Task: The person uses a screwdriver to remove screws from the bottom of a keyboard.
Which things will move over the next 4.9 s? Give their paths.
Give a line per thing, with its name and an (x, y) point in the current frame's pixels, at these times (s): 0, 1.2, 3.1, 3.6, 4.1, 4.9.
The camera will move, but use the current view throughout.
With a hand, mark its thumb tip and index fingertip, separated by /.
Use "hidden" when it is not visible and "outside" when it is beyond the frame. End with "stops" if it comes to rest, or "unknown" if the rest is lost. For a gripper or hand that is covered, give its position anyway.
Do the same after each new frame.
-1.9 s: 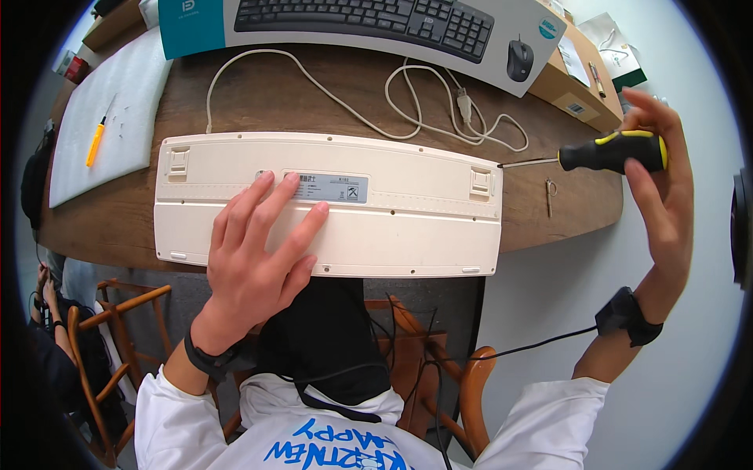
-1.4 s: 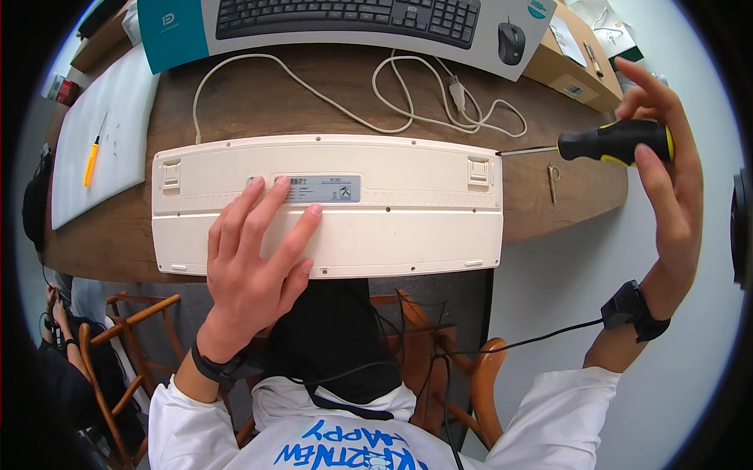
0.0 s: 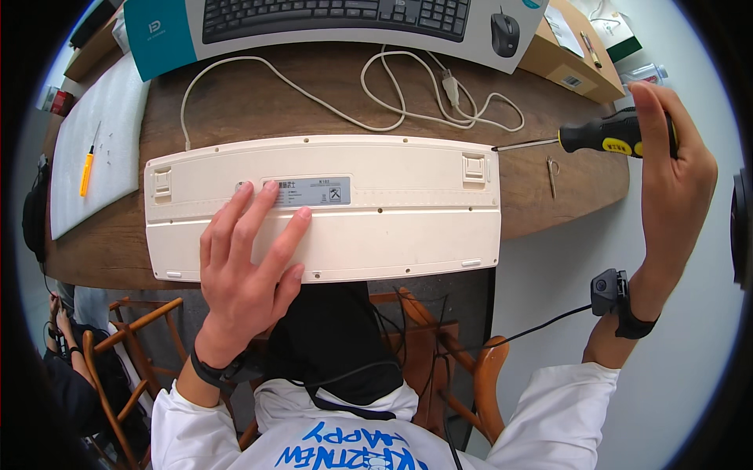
black and yellow screwdriver: (592, 136) (596, 125) (597, 136) (602, 156) (625, 152) (592, 257)
small metal screw: (494, 149) (499, 142) (496, 141) (497, 146) (515, 144) hidden
left hand: (295, 255)/(304, 215) (484, 244)/(499, 195) (483, 248)/(499, 196) unknown
right hand: (639, 101)/(640, 84) (636, 140)/(622, 61) (678, 130)/(641, 64) (664, 140)/(658, 105) (708, 153)/(701, 121) (698, 265)/(670, 231)

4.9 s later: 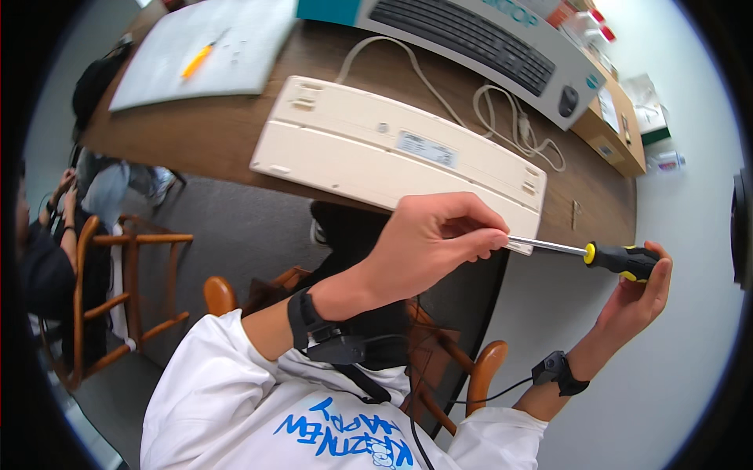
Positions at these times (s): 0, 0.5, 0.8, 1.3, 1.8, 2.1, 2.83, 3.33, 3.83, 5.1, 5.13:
black and yellow screwdriver: (597, 255) (580, 268) (577, 278) (534, 230) (311, 118) (314, 117) (176, 146) (213, 132) (406, 134) (374, 151) (375, 149)
left hand: (497, 240)/(501, 234) (252, 56)/(260, 51) (238, 44)/(230, 43) (251, 130)/(251, 111) (275, 166)/(273, 132) (276, 166)/(274, 130) (273, 163)/(278, 119) (277, 159)/(288, 113) (288, 165)/(292, 112) (326, 160)/(348, 131) (326, 160)/(349, 131)
right hand: (670, 263)/(651, 244) (649, 279)/(638, 265) (645, 288)/(635, 272) (640, 238)/(620, 210) (339, 66)/(377, 53) (332, 60)/(372, 48) (139, 129)/(180, 97) (179, 104)/(220, 78) (410, 56)/(462, 66) (343, 88)/(442, 95) (349, 85)/(448, 94)

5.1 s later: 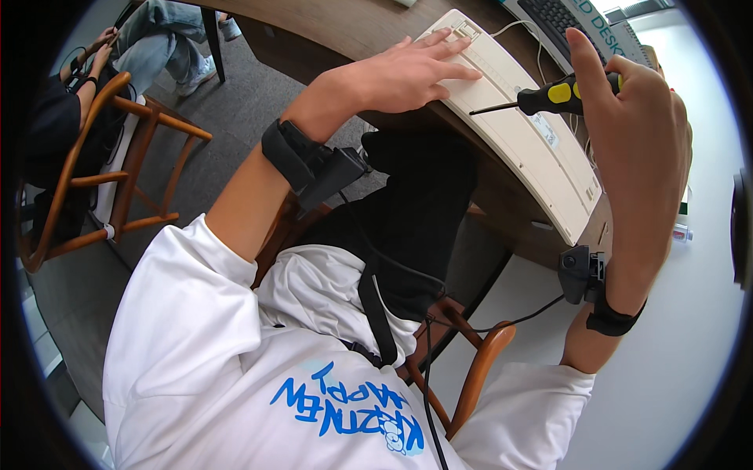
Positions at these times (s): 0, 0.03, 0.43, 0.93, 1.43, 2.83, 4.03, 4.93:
right hand: (571, 49)/(603, 92) (571, 50)/(605, 94) (566, 41)/(600, 70) (561, 76)/(581, 42) (559, 90)/(578, 42) (590, 63)/(588, 59) (585, 101)/(603, 59) (596, 95)/(619, 85)

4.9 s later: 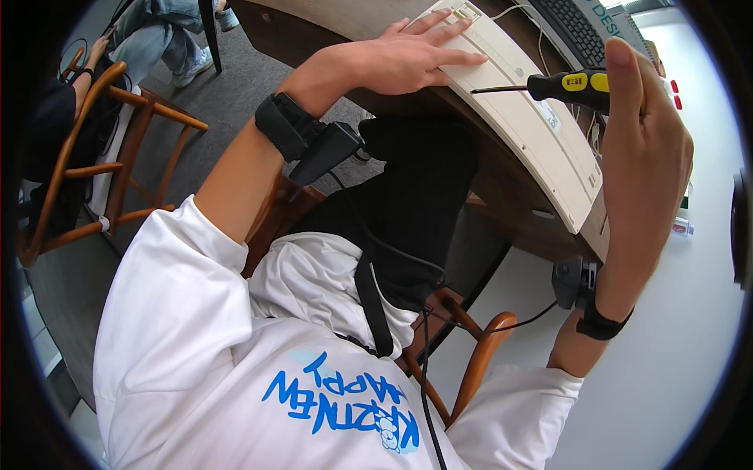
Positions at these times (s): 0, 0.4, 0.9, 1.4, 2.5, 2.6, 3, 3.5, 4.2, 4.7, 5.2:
black and yellow screwdriver: (555, 87) (561, 97) (562, 95) (562, 93) (581, 101) (584, 106) (602, 155) (598, 201) (601, 223) (591, 192) (573, 126)
left hand: (441, 72)/(477, 60) (442, 75)/(476, 60) (442, 75)/(477, 58) (445, 76)/(478, 60) (447, 77)/(481, 61) (452, 81)/(484, 62) (469, 92)/(467, 84) (460, 83)/(482, 81) (468, 82)/(493, 66) (462, 82)/(469, 68) (447, 82)/(466, 67)
right hand: (600, 71)/(622, 65) (601, 77)/(621, 62) (585, 88)/(604, 53) (587, 84)/(611, 68) (621, 98)/(635, 93) (624, 103)/(639, 99) (649, 170)/(658, 162) (638, 219)/(644, 210) (637, 247)/(643, 236) (627, 208)/(630, 207) (622, 129)/(631, 140)

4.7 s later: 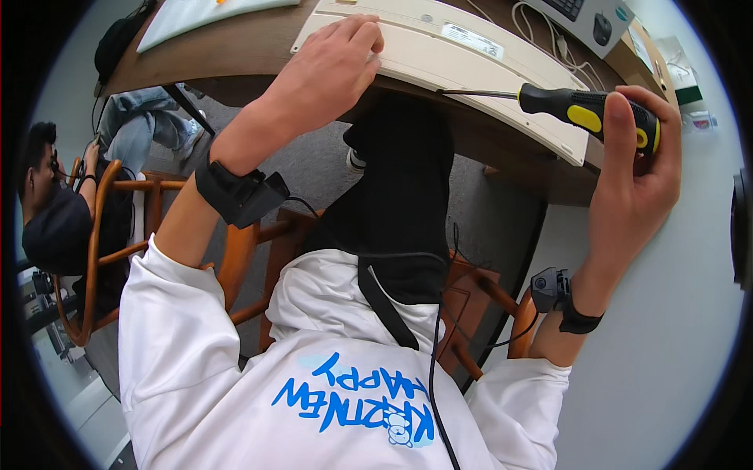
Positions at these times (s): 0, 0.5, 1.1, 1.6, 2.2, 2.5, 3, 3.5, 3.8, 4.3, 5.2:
black and yellow screwdriver: (553, 102) (464, 29) (451, 18) (446, 3) outside outside (391, 2) (459, 18) (550, 80) (619, 141) (633, 150)
left hand: (370, 57)/(371, 41) (357, 65)/(363, 42) (355, 63)/(360, 39) (359, 62)/(362, 37) (364, 63)/(364, 44) (364, 65)/(365, 43) (367, 69)/(366, 45) (377, 66)/(369, 55) (369, 59)/(364, 54) outside outside
right hand: (608, 99)/(621, 100) outside/(555, 2) outside outside outside outside outside outside (616, 66)/(625, 51) (676, 159)/(683, 140) (677, 144)/(684, 130)

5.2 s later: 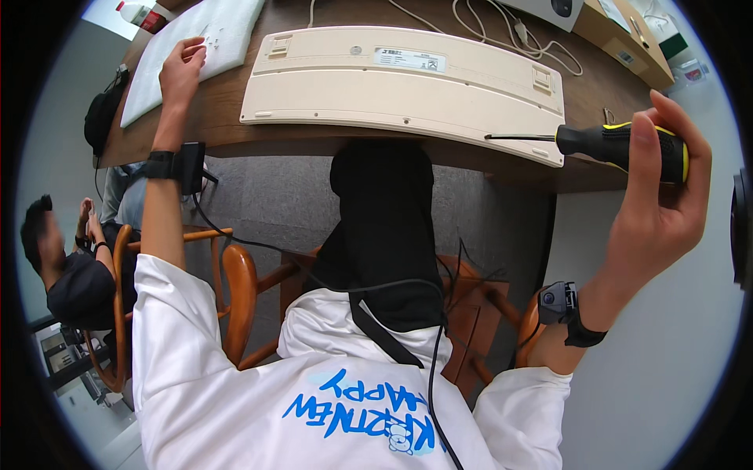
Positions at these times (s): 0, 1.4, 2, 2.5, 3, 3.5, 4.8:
black and yellow screwdriver: (588, 141) (569, 110) (557, 130) (554, 138) (555, 137) (572, 125) (557, 126)
small metal screw: (487, 137) (483, 140) (469, 142) (462, 143) (463, 144) (472, 139) (456, 143)
left hand: (203, 45)/(203, 40) (444, 147)/(475, 112) (436, 146)/(476, 110) (436, 141)/(475, 112) (457, 127)/(472, 119) stops
right hand: (640, 121)/(649, 99) (591, 36)/(601, 42) (596, 122)/(598, 54) (597, 134)/(593, 61) (590, 100)/(587, 39) (606, 91)/(621, 50) (634, 131)/(605, 44)

